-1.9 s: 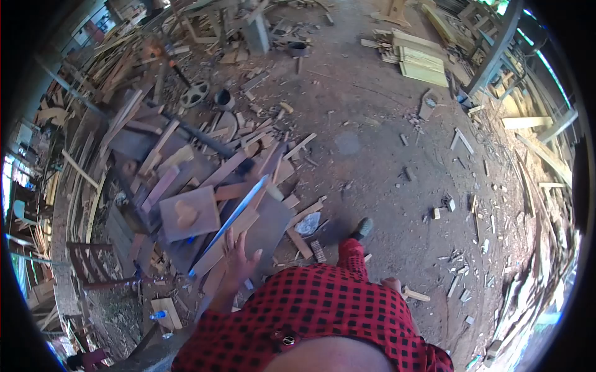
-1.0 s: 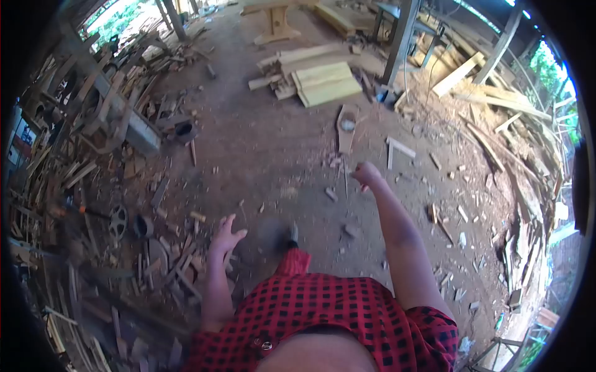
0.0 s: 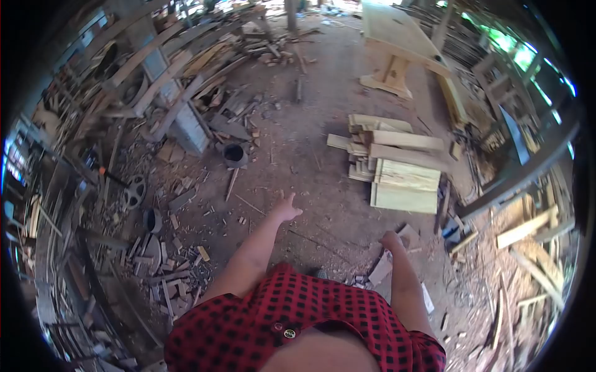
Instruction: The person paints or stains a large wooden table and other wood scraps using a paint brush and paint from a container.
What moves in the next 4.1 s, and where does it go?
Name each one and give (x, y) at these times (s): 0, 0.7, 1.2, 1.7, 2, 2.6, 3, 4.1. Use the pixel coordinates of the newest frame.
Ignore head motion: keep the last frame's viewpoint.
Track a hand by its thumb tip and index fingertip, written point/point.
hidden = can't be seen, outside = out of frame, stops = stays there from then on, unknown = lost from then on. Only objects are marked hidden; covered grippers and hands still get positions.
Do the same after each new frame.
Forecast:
left hand: (300, 213)/(290, 192) (271, 140)/(262, 132) (268, 111)/(260, 106) (296, 76)/(289, 72) (293, 72)/(287, 70) (299, 57)/(296, 60) (320, 39)/(316, 41) (321, 31)/(318, 32)
right hand: (379, 241)/(384, 240) (333, 148)/(335, 148) (330, 129)/(333, 130) (325, 73)/(327, 76) (328, 73)/(331, 75) (320, 57)/(322, 60) (342, 49)/(343, 52) (345, 27)/(346, 29)

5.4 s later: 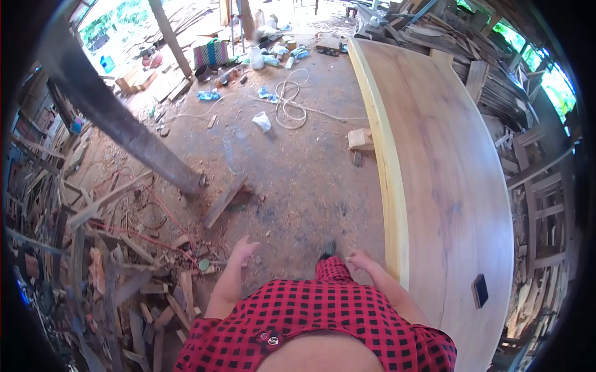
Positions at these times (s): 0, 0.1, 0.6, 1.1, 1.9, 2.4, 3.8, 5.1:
left hand: (256, 245)/(249, 238) (264, 215)/(255, 207) (259, 184)/(250, 183) (267, 85)/(262, 87) (292, 53)/(288, 56) (333, 18)/(333, 18) (378, 12)/(380, 14) (381, 3)/(379, 8)
right hand: (346, 259)/(349, 259) (346, 242)/(348, 243) (354, 80)/(357, 75) (357, 61)/(363, 54) (371, 29)/(377, 27) (371, 30)/(378, 30) (371, 11)/(377, 16) outside

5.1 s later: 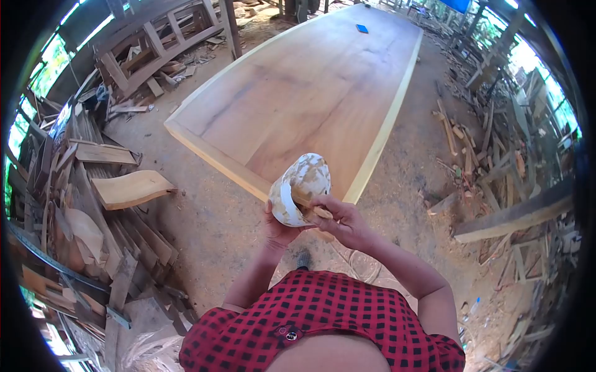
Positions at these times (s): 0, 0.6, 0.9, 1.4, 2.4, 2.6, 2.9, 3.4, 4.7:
white cut-open plastic jug: (298, 189) (244, 187) (254, 196) (285, 217) (258, 252) (255, 250) (255, 250) (267, 215) (253, 206)
wooden-handled paint brush: (313, 206) (302, 147) (346, 157) (405, 91) (386, 132) (384, 119) (329, 185) (357, 88) (316, 71)
left hand: (262, 201)/(297, 185) (223, 205)/(238, 184) (252, 213)/(256, 190) (300, 233)/(285, 212) (264, 277)/(258, 247) (262, 276)/(255, 246) (262, 273)/(255, 244) (281, 223)/(266, 208) (264, 214)/(252, 199)
right hand: (314, 221)/(312, 205) (320, 141)/(316, 135) (352, 149)/(348, 147) (403, 89)/(403, 89) (390, 123)/(387, 121) (386, 120)/(384, 116) (335, 186)/(330, 182) (361, 84)/(360, 83) (315, 73)/(315, 69)

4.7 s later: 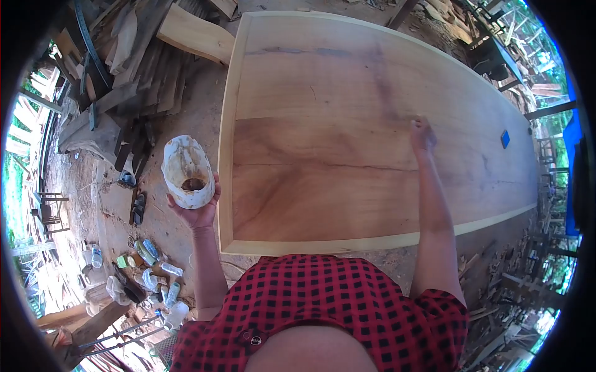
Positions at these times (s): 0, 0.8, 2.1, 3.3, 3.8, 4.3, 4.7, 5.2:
white cut-open plastic jug: (188, 172) (176, 170) (184, 150) (151, 207) (154, 247) (172, 267) (180, 273) (201, 270)
wooden-handled paint brush: (416, 122) (364, 84) (379, 55) (205, 159) (221, 164) (229, 207) (283, 256) (427, 225)
left hand: (168, 196)/(190, 167) (156, 193)/(178, 167) (161, 169)/(185, 147) (138, 232)/(153, 204) (149, 275)/(157, 241) (170, 296)/(173, 261) (173, 299)/(180, 263) (183, 295)/(204, 259)
right hand: (413, 122)/(419, 119) (374, 81)/(373, 81) (378, 54)/(380, 56) (211, 177)/(213, 173) (228, 145)/(228, 146) (241, 210)/(241, 210) (300, 246)/(298, 244) (422, 231)/(423, 228)

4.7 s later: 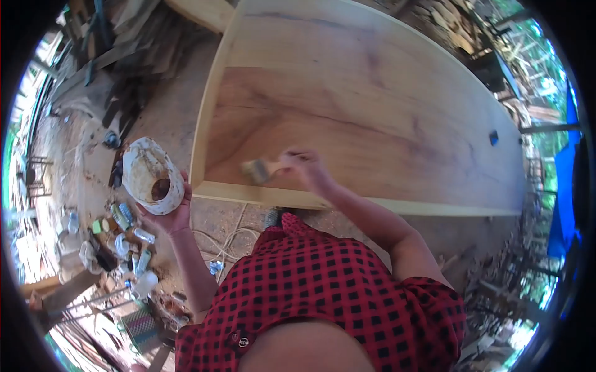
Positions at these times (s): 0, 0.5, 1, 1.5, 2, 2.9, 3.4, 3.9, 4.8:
white cut-open plastic jug: (153, 176) (178, 161) (261, 176) (381, 189) (410, 182) (412, 148) (412, 132) (421, 112) (410, 105)
wooden-handled paint brush: (268, 168) (417, 165) (383, 213) (462, 213) (456, 193) (445, 172) (465, 150) (453, 116) (492, 159)
left hand: (137, 204)/(155, 169) (150, 188)/(184, 154) (235, 203)/(264, 165) (370, 206)/(378, 178) (402, 198)/(404, 177) unknown
right hand: (287, 156)/(285, 156) (412, 171)/(413, 168) (395, 217)/(393, 215) (458, 216)/(458, 215) (462, 197)/(461, 196) (453, 176)/(450, 174) (463, 151)/(464, 150) (459, 115)/(454, 114) (494, 155)/(493, 155)

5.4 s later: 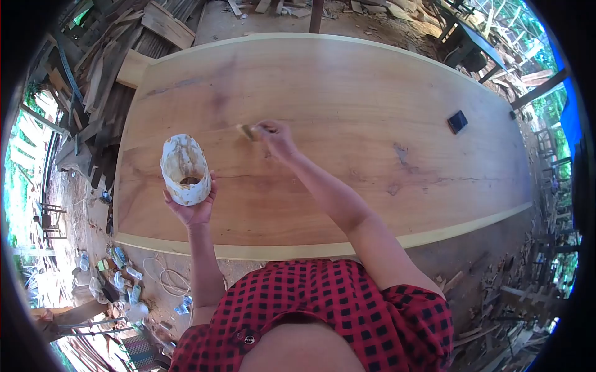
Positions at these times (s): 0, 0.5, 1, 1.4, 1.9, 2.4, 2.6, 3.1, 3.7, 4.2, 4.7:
white cut-open plastic jug: (185, 169) (188, 168) (184, 166) (186, 169) (183, 171) (180, 173) (180, 172) (185, 168) (194, 182) (192, 190) (185, 206)
wooden-handled paint brush: (253, 131) (429, 123) (232, 100) (353, 66) (296, 55) (235, 132) (323, 121) (249, 181) (436, 209) (250, 261) (460, 245)
right hand: (262, 126)/(262, 126) (420, 117)/(421, 118) (241, 99)/(241, 97) (357, 62)/(356, 63) (294, 59)/(296, 55) (249, 123)/(247, 122) (338, 117)/(336, 117) (253, 197)/(253, 194) (437, 213)/(439, 210) (260, 271)/(262, 267) (457, 255)/(457, 250)

